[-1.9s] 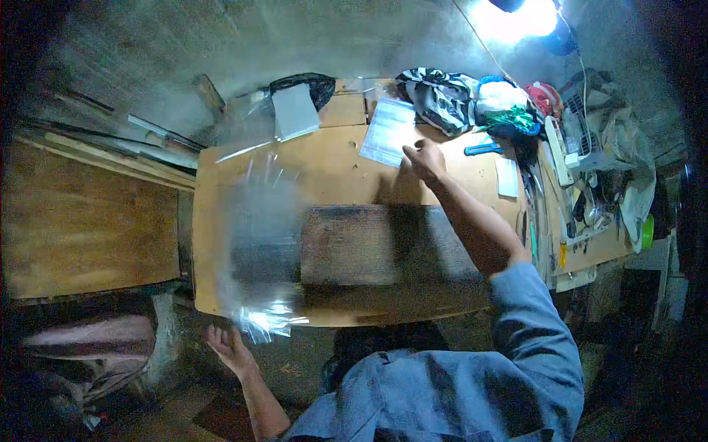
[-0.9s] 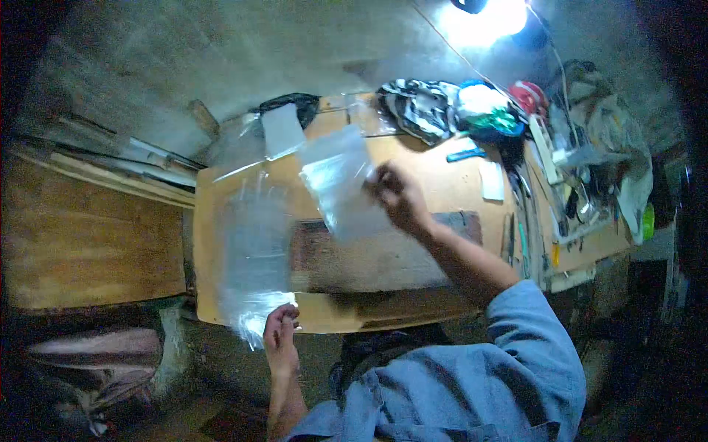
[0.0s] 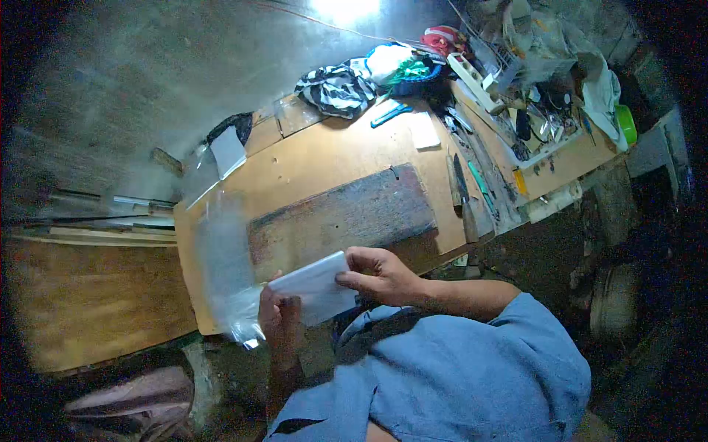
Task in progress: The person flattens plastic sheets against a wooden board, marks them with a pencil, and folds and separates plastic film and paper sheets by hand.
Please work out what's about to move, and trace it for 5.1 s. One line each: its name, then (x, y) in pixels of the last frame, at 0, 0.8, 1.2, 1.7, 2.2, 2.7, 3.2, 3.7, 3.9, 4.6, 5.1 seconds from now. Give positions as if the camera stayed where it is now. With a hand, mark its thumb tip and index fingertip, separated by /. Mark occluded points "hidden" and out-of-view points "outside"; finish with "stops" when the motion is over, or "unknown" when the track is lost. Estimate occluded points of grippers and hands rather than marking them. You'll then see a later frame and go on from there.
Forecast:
stack of folded clear plastic sheets: (313, 288) (325, 272) (321, 271) (332, 265) (338, 261) (347, 264) (344, 258) (334, 263) (324, 258) (241, 201) (304, 129)
single clear plastic sheet: hidden hidden hidden hidden hidden hidden hidden hidden (330, 284) (452, 230) (391, 242)
left hand: (298, 295)/(278, 275) (296, 288)/(292, 287) (288, 286)/(282, 284) (300, 288)/(298, 285) (315, 290)/(308, 275) (308, 294)/(304, 266) (311, 294)/(311, 291) (298, 293)/(306, 289) (281, 293)/(292, 294) (204, 201)/(208, 198) (273, 149)/(281, 149)
right hand: (340, 279)/(336, 274) (347, 265)/(348, 242) (346, 268)/(342, 252) (353, 265)/(353, 257) (354, 258)/(353, 260) (346, 265)/(345, 269) (345, 265)/(343, 268) (332, 263)/(339, 273) (334, 251)/(338, 264) (491, 193)/(484, 196) (435, 216)/(433, 217)

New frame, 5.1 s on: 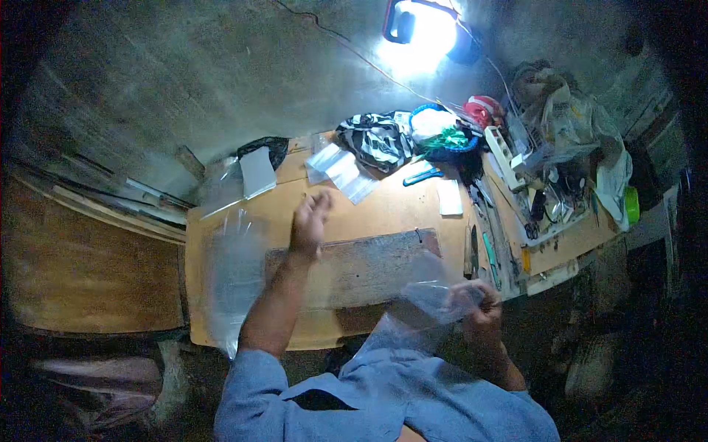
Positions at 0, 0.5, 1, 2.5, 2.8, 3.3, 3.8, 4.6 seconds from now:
single clear plastic sheet: (418, 307) (349, 318) (303, 345) (298, 345) (296, 330) (325, 323) (315, 309) (273, 253)
left hand: (321, 196)/(326, 197) (336, 325)/(309, 312) (302, 372)/(268, 314) (242, 327)/(254, 322) (272, 335)/(275, 308) (281, 325)/(290, 331) (276, 325)/(285, 330) (223, 229)/(224, 215)
right hand: (460, 291)/(457, 292) (380, 309)/(376, 303) (328, 344)/(325, 331) (340, 313)/(337, 318) (341, 314)/(334, 317) (379, 277)/(372, 280) (337, 332)/(357, 300) (327, 234)/(334, 194)

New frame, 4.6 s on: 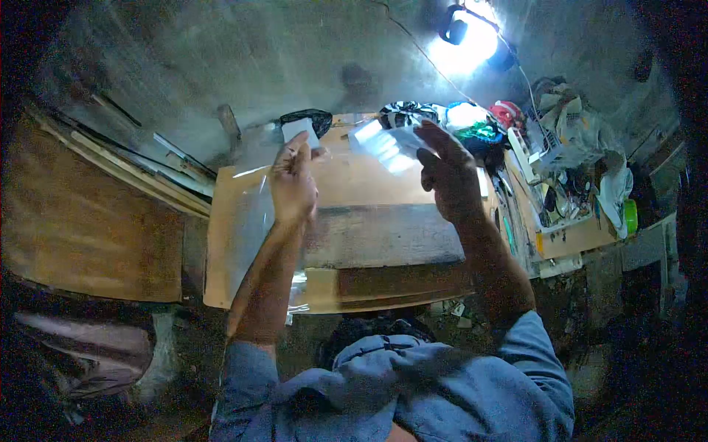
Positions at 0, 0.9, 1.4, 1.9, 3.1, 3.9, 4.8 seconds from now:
single clear plastic sheet: (360, 177) (380, 218) (378, 229) (381, 230) (383, 233) (401, 233) (401, 234)
left hand: (309, 151)/(306, 142) (356, 227)/(346, 203) (373, 251)/(370, 224) (375, 248)/(371, 220) (359, 253)/(353, 227) (394, 286)/(384, 257) (424, 278)/(430, 281)
right hand: (421, 157)/(423, 131) (408, 234)/(416, 208) (390, 254)/(394, 229) (392, 242)/(398, 217) (405, 244)/(410, 220) (473, 245)/(478, 242) (449, 275)/(444, 271)

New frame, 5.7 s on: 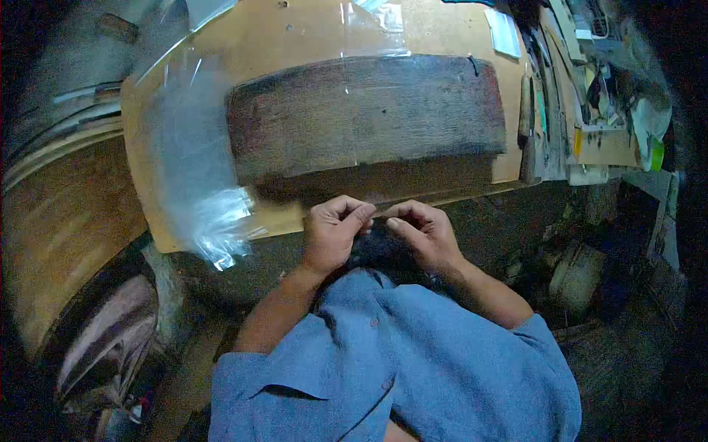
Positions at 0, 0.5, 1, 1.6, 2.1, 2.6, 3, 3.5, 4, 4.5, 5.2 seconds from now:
single clear plastic sheet: (371, 122) (362, 129) (359, 129) (363, 131) (364, 132) (364, 130) (368, 123) (366, 123) (362, 126) stops
short dark pencil with pink tip: (475, 66) (475, 66) (475, 66) (475, 66) (475, 66) (475, 66) (475, 66) (472, 61) (398, 137) (361, 157) (476, 65)
left hand: (368, 206)/(369, 212) (351, 186)/(348, 182) (328, 187)/(321, 174) (387, 208)/(366, 165) (387, 208)/(366, 164) (389, 210)/(364, 164) (385, 208)/(367, 164) (383, 207)/(365, 163) (378, 208)/(365, 164) (373, 207)/(362, 163) (385, 208)/(361, 161)
right hand: (392, 220)/(391, 222) (376, 217)/(377, 219) (372, 188)/(371, 193) (375, 185)/(373, 188) unknown

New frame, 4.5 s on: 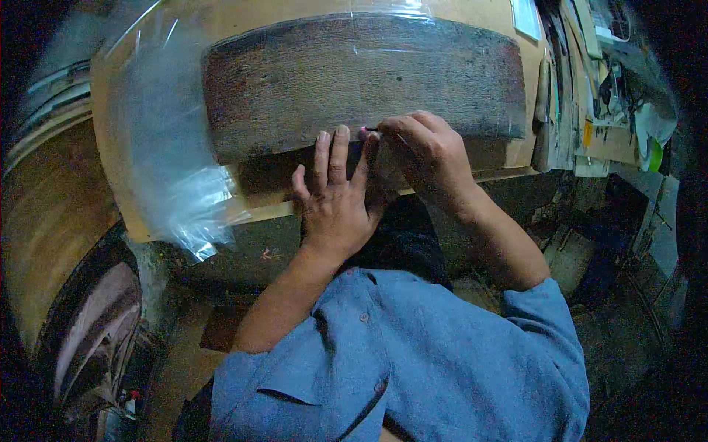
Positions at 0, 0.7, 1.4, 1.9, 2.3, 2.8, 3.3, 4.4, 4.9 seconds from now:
single clear plastic sheet: (367, 94) (367, 91) (399, 89) (403, 85) (400, 88) (428, 123) (428, 120) hidden (374, 57)
short dark pencil with pink tip: (372, 130) (504, 40) (510, 43) stops
left hand: (381, 190)/(371, 138) (397, 192)/(371, 134) (373, 219)/(352, 177) (345, 154)/(348, 153) (328, 188)/(329, 183) (273, 298)/(267, 283) (205, 333)/(178, 277) unknown
right hand: (396, 140)/(390, 125) (510, 49)/(507, 41) (532, 105)/(531, 107) (495, 127)/(481, 144) (465, 170)/(453, 169) (503, 145)/(492, 149) (527, 145)/(517, 142) (504, 346)/(465, 316) (436, 8)/(411, 11)

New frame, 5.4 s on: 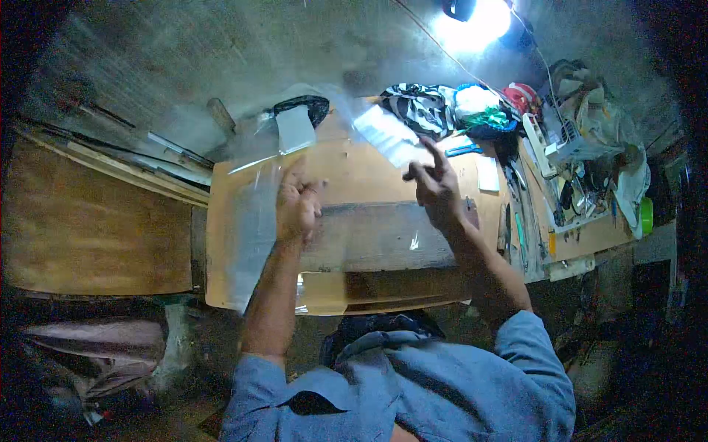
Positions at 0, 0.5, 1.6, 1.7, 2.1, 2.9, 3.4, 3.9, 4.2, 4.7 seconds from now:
single clear plastic sheet: (365, 182) (374, 225) (383, 232) (382, 232) (382, 235) (381, 236) (383, 236) (392, 244) (399, 243) (401, 246)
left hand: (320, 184)/(306, 163) (342, 211)/(330, 196) (369, 282)/(363, 250) (369, 286)/(364, 254) (370, 288)/(359, 255) (362, 293)/(352, 259) (355, 290)/(342, 259) unknown
right hand: (413, 164)/(422, 141) (411, 207)/(422, 189) (402, 264)/(404, 241) (402, 267)/(403, 243) (399, 269)/(402, 243) (397, 275)/(399, 246) (413, 270)/(420, 245) (468, 263)/(482, 256) (470, 264)/(479, 259) (441, 295)/(443, 285)

